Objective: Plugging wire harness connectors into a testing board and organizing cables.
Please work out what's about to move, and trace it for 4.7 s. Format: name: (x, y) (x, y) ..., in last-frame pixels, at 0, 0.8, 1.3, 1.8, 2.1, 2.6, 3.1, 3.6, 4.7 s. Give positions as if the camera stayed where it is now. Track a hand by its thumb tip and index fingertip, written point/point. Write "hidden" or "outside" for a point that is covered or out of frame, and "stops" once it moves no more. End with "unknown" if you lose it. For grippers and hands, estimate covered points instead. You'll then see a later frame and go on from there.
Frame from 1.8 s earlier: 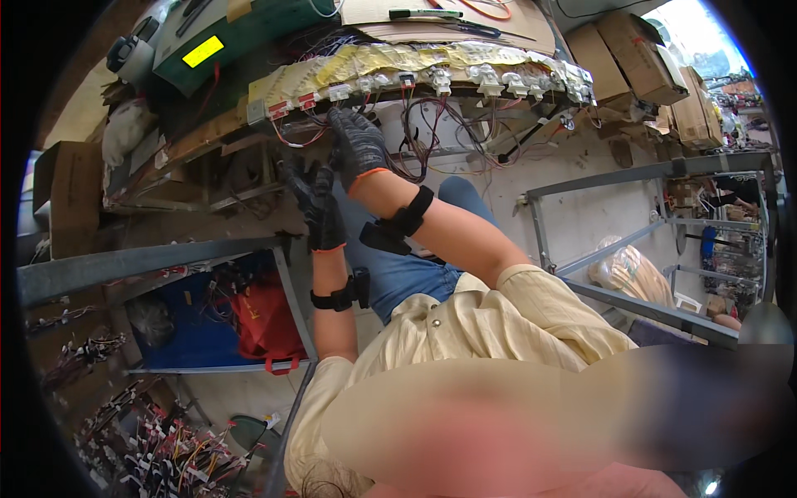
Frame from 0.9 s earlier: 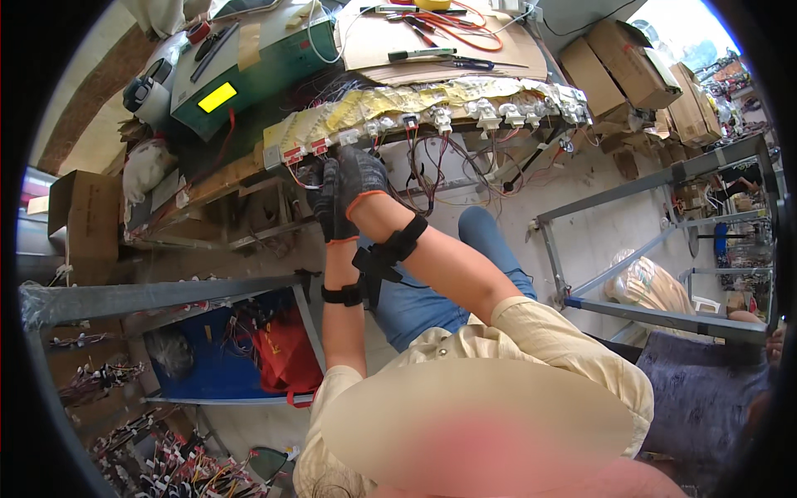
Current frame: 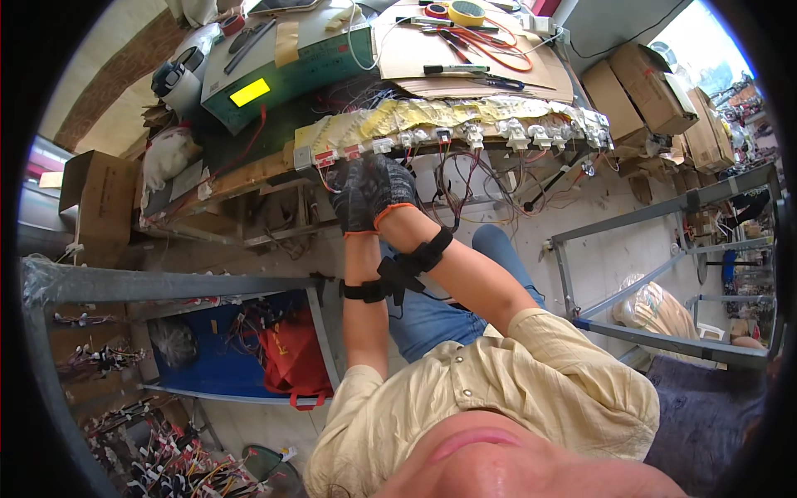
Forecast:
multicolored wire harness: (451, 181) (445, 196) (444, 192) (467, 180) (468, 182) (468, 182) (468, 182) (468, 182) (456, 272)
green and black marker pen: (455, 68) (455, 68) (455, 68) (455, 68) (455, 68) (482, 109) (462, 98) (416, 46) (416, 46)
right hand: (363, 172)/(368, 172) (373, 160)/(376, 158) (366, 160)/(370, 157) (409, 200)/(400, 203) (519, 263)/(505, 276) (463, 132)/(472, 125) (448, 117)/(460, 117) (438, 174)/(436, 168) (578, 126)/(582, 117)

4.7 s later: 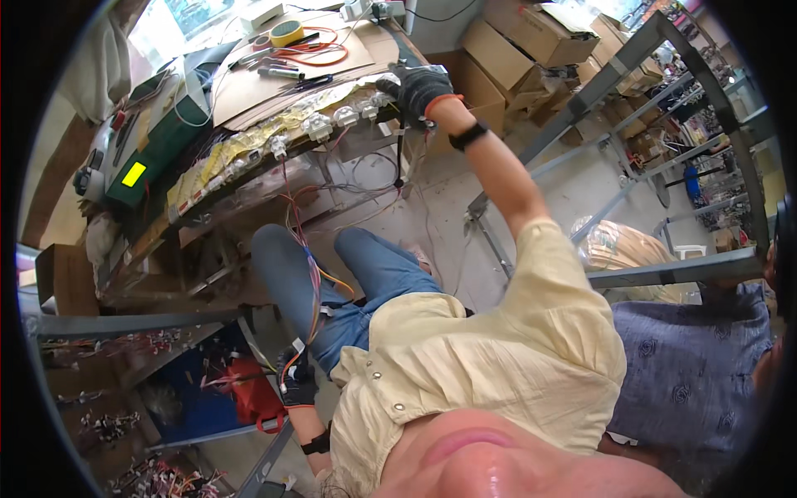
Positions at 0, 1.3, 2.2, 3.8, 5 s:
multicolored wire harness: (309, 268) (389, 305) (435, 212) (52, 343) hidden
left hand: (307, 359)/(301, 347) (356, 345)/(351, 320) (419, 304)/(425, 278) unknown
right hand: (388, 87)/(399, 77) (471, 112)/(473, 115) (477, 261)/(452, 232) (387, 222)/(381, 218) (480, 129)/(458, 112)

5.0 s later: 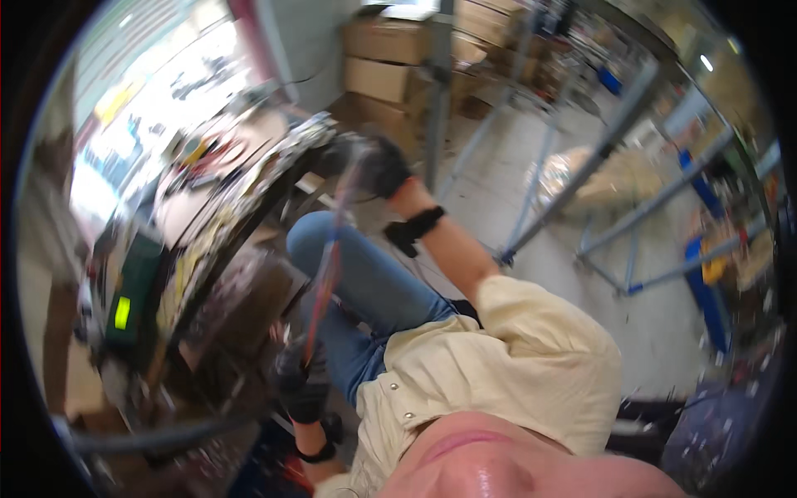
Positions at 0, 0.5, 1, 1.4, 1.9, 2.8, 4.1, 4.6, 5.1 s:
multicolored wire harness: (330, 255) (375, 249) (339, 325) (371, 352) (301, 406) (260, 391) (259, 366) (255, 364) (262, 361)
left hand: (320, 342)/(308, 332) (275, 349)/(267, 331) (316, 393)/(308, 390) (270, 381)/(276, 369) (272, 432)/(270, 414) (268, 404)/(268, 394) (258, 359)/(267, 350) (251, 361)/(261, 346) (244, 353)/(252, 335)
right hand: (372, 132)/(349, 129) (556, 79)/(538, 72) (358, 332)/(343, 327) (345, 401)/(320, 396) (230, 330)/(232, 332) (191, 322)/(187, 322) (198, 302)/(201, 300) (195, 303)/(200, 300) (203, 287)/(206, 288)

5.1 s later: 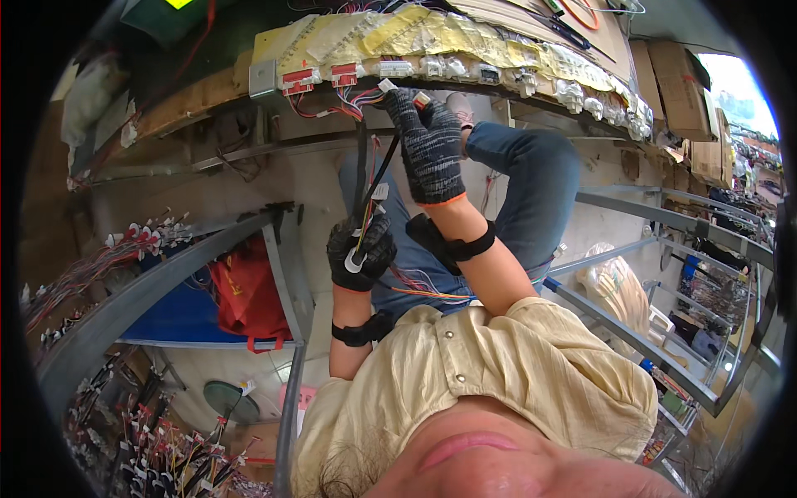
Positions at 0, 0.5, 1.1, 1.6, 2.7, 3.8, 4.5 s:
multicolored wire harness: (398, 280) (400, 268) (425, 270) (427, 271) (452, 268) (459, 235) (471, 231)
left hand: (350, 220)/(381, 205) (354, 208)/(384, 190) (366, 204)/(387, 207) (363, 204)/(389, 203) (391, 200)/(433, 171) (388, 180)/(415, 165) (377, 194)/(397, 179)
right hand: (391, 95)/(385, 95) (396, 91)/(392, 90) (429, 104)/(417, 99) (432, 101)/(418, 102) (454, 115)/(454, 114) (482, 99)/(464, 104) (494, 101)/(483, 104)

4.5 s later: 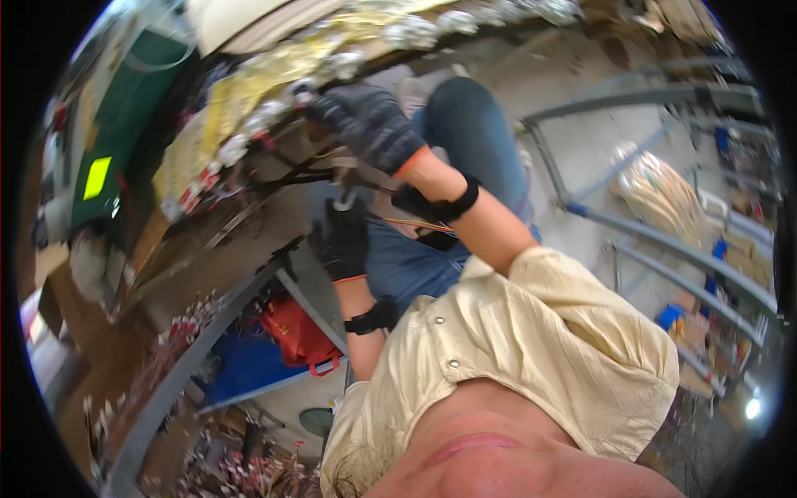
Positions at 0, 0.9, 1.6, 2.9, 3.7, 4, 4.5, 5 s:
multicolored wire harness: (405, 222) (399, 187) (373, 194) (383, 209) (462, 127) (454, 120) (447, 101) (439, 96)
left hand: (319, 225)/(334, 200) (359, 234)/(373, 239) (436, 186)/(427, 165) (461, 196)/(443, 156) (433, 145)/(404, 120) (419, 145)/(415, 95) (420, 123)/(395, 97) (407, 99)/(394, 72)
right hand: (319, 110)/(322, 114) (384, 131)/(369, 125) (418, 107)/(399, 95) (470, 231)/(460, 223) (453, 62)/(450, 43) (455, 57)/(457, 43) (471, 130)/(454, 125) (515, 109)/(516, 102)

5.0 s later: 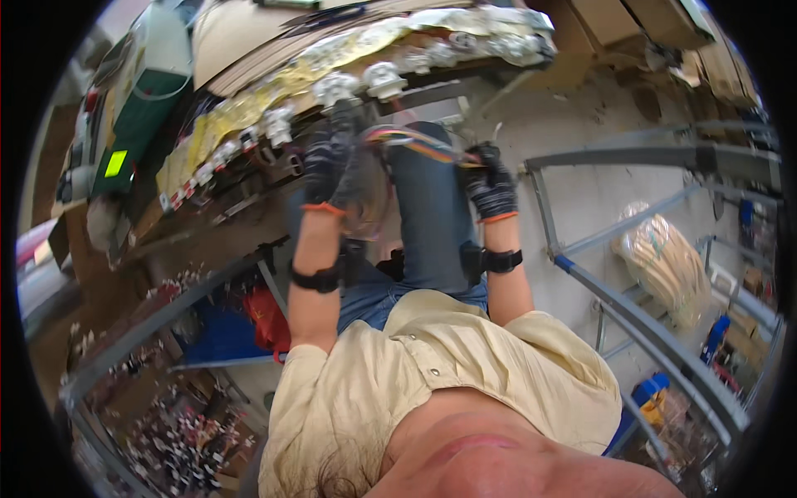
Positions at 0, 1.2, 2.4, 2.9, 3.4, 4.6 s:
multicolored wire harness: (398, 139) (338, 191) (418, 167) (437, 197) (474, 216) (442, 163)
left hand: (356, 142)/(352, 115) (431, 161)/(430, 132) (440, 145)/(451, 140) (526, 228)/(522, 232) (560, 173)/(556, 169) (496, 190)/(502, 178)
right hand: (487, 159)/(490, 152) (427, 125)/(441, 107) (522, 124)/(498, 109) (520, 171)/(513, 158) (499, 250)/(466, 244) (561, 77)/(553, 71)

